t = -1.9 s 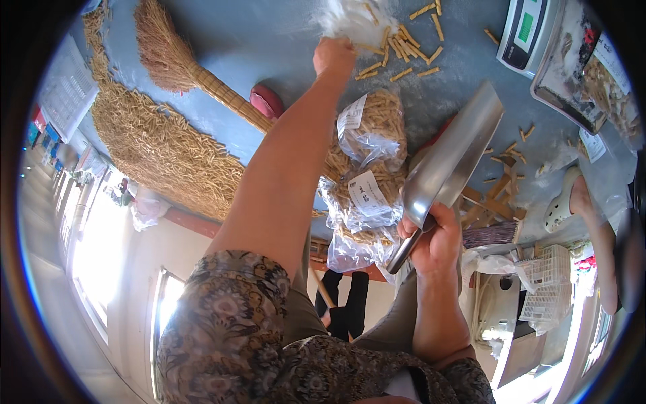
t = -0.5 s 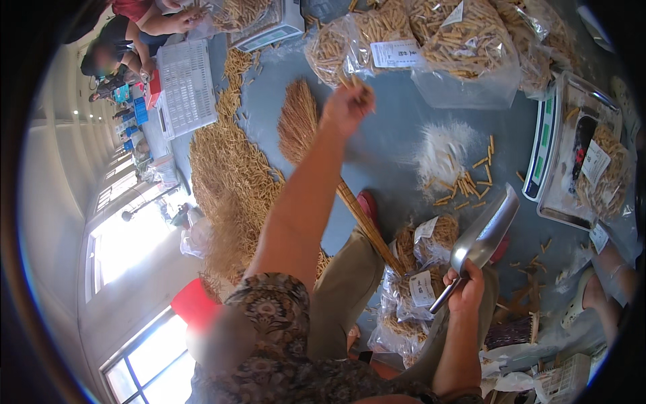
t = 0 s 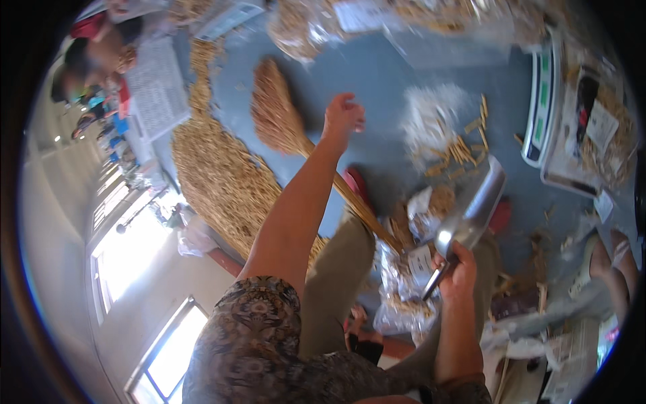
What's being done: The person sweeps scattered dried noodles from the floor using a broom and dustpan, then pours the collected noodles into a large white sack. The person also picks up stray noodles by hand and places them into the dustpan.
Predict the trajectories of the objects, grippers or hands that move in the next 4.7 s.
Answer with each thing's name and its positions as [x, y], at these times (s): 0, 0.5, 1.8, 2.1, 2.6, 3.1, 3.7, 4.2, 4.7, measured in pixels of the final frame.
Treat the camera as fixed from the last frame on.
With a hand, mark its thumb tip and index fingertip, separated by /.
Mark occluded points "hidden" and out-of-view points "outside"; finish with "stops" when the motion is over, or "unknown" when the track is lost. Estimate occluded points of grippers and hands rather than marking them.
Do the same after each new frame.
metal scoop: [469, 214] [466, 231] [491, 238] [489, 238] [494, 225] [479, 208] [468, 228] [477, 230] [487, 234]
handful of dried noodles: [459, 153] [459, 153] [491, 135] [490, 132] [424, 169] hidden hidden hidden hidden
few dried noodle sticks: hidden [444, 129] [444, 129] [444, 129] [444, 129] [444, 129] [444, 129] [462, 142] [501, 125]
left hand: [360, 107]/[351, 95] [419, 150]/[412, 142] [478, 149]/[492, 137] [482, 140]/[485, 133] [424, 168]/[421, 160] outside [435, 135]/[426, 121] [453, 148]/[458, 139] [495, 144]/[500, 135]
right hand: [459, 241]/[453, 241] [453, 255]/[448, 255] [480, 264]/[472, 260] [477, 264]/[469, 262] [480, 253]/[463, 246] [468, 236]/[460, 234] [455, 253]/[447, 255] [464, 257]/[458, 256] [472, 262]/[469, 261]

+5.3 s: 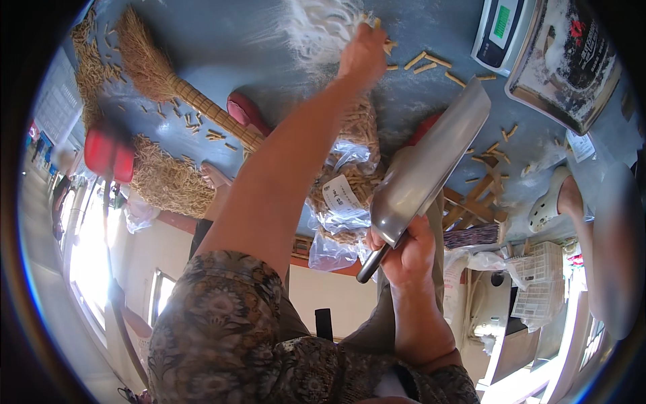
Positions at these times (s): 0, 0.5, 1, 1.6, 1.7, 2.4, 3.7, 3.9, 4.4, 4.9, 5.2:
metal scoop: [426, 170] [439, 163] [410, 136] [385, 159] [387, 165] [427, 176] [384, 53] outside outside [327, 17] [352, 25]
few dried noodle sticks: [382, 35] [371, 79] [41, 133] hidden hidden hidden hidden hidden hidden hidden hidden
left hand: [379, 50]/[385, 42] [373, 81]/[376, 74] [58, 91]/[58, 91] [270, 78]/[274, 67] [293, 87]/[299, 77] [408, 69]/[410, 61] unknown
right hand: [412, 207]/[398, 202] [417, 201]/[398, 183] [384, 182]/[377, 176] [366, 201]/[353, 203] [370, 207]/[356, 209] [417, 211]/[389, 198] [400, 96]/[414, 76] [418, 11]/outside outside [356, 32]/outside [369, 47]/[391, 20]

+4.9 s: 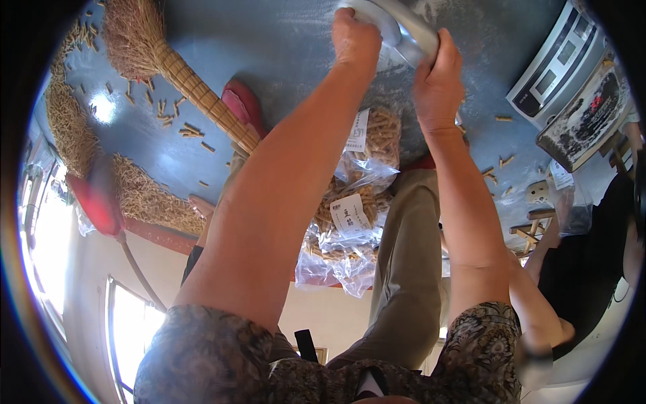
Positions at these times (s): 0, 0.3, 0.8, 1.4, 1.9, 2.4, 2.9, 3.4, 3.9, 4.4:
metal scoop: [404, 30] [412, 44] [457, 67] [446, 69] [467, 79] [449, 72] [442, 61] [230, 56] [168, 103] [153, 150]
straw broom: [169, 63] [169, 63] [169, 63] [169, 63] [169, 63] [169, 63] [169, 63] [169, 63] [128, 66] [149, 70]
left hand: [376, 27]/[363, 13] [368, 37]/[362, 15] [351, 34]/[353, 10] [410, 72]/[408, 71] [361, 52]/[351, 33] [343, 15]/outside [365, 71]/[348, 36] [220, 92]/[223, 72] [159, 125]/[163, 112] [144, 169]/[148, 157]
right hand: [427, 56]/[448, 29] [425, 72]/[449, 52] [456, 99]/[485, 94] [447, 86]/[454, 80] [478, 111]/[496, 98] [453, 102]/[473, 93] [455, 97]/[458, 78] [341, 92]/[346, 72] [231, 100]/[247, 80] [201, 104]/[213, 77]

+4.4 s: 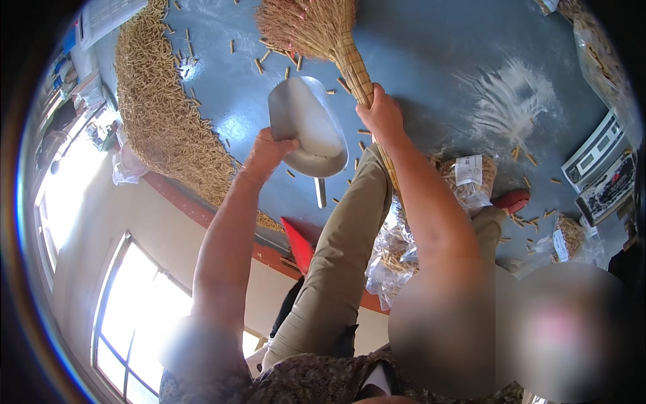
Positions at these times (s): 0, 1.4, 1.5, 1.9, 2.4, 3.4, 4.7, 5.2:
metal scoop: [308, 128] [363, 128] [380, 122] [422, 96] [442, 103] [455, 108] [432, 100] [445, 106]
straw broom: [348, 59] [557, 189] [566, 191] [534, 184] [528, 211] [537, 203] [544, 207] [525, 198]
left hand: [293, 141]/[295, 131] [335, 136]/[344, 121] [348, 125]/[359, 112] [397, 87]/[404, 79] [419, 98]/[417, 91] [433, 104]/[428, 98] [401, 118]/[394, 103] [414, 102]/[403, 95]
right hand: [361, 106]/[374, 89] [528, 296]/[560, 269] [542, 280]/[572, 252] [516, 293]/[544, 269] [491, 282]/[516, 260] [494, 271]/[522, 244] [516, 277]/[543, 253] [489, 263]/[518, 233]

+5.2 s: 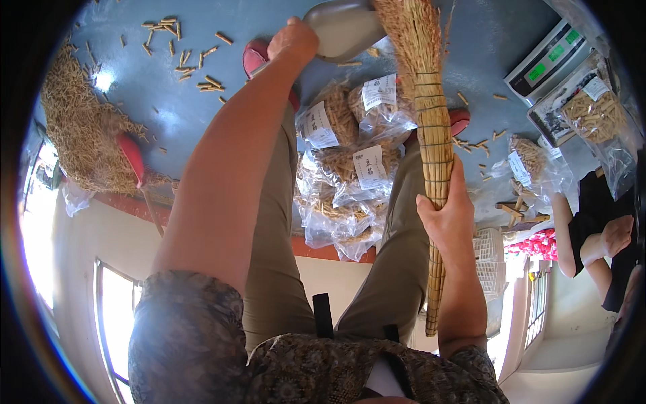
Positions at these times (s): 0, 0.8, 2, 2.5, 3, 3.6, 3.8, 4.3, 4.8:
metal scoop: [341, 28] [332, 41] [156, 189] [150, 203] [152, 212] [68, 202] [74, 213] [219, 273] [193, 285]
straw broom: [429, 96] [426, 124] [381, 129] [469, 141] [397, 97] [440, 202] [449, 219] [450, 219] [446, 225]
left hand: [301, 32]/[290, 29] [292, 42]/[287, 37] [157, 235]/[149, 205] [154, 252]/[142, 218] [153, 259]/[141, 229] [77, 260]/[60, 218] [87, 273]/[66, 228] [198, 327]/[181, 282] [187, 328]/[172, 291]
right hand: [421, 198]/[454, 157] [416, 229]/[445, 188] [401, 239]/[427, 188] [457, 202]/[476, 174] [404, 198]/[414, 173] [418, 245]/[406, 248] [419, 265]/[412, 261] [424, 265]/[419, 258] [420, 283]/[432, 262]

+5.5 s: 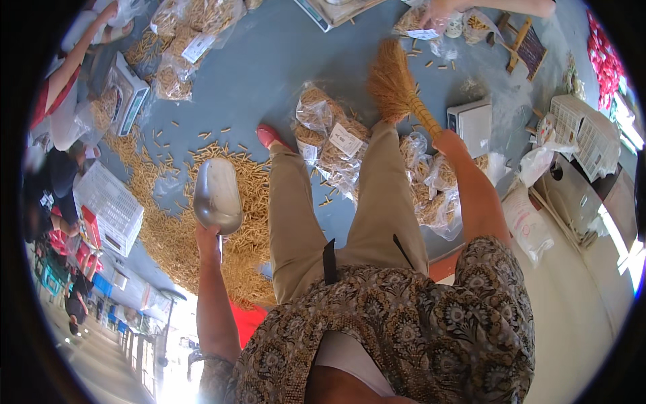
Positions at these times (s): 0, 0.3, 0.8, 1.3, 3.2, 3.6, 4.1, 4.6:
metal scoop: [217, 197] [228, 186] [278, 151] [459, 110] [598, 131] [603, 144] [598, 153] [592, 183]
straw broom: [416, 106] [383, 113] [459, 122] [482, 158] [538, 177] [547, 191] [538, 202] [530, 218]
left hand: [218, 227]/[214, 211] [223, 217]/[219, 199] [265, 195]/[261, 166] [444, 161]/[440, 119] [604, 125]/[599, 119] [609, 137]/[606, 134] [604, 147]/[601, 144] [599, 179]/[596, 176]
right hand: [436, 145]/[443, 141] [419, 153]/[423, 145] [468, 160]/[468, 158] [479, 200]/[479, 198] [532, 193]/[528, 195] [549, 198]/[546, 198] [540, 202]/[540, 201] [531, 219]/[527, 219]

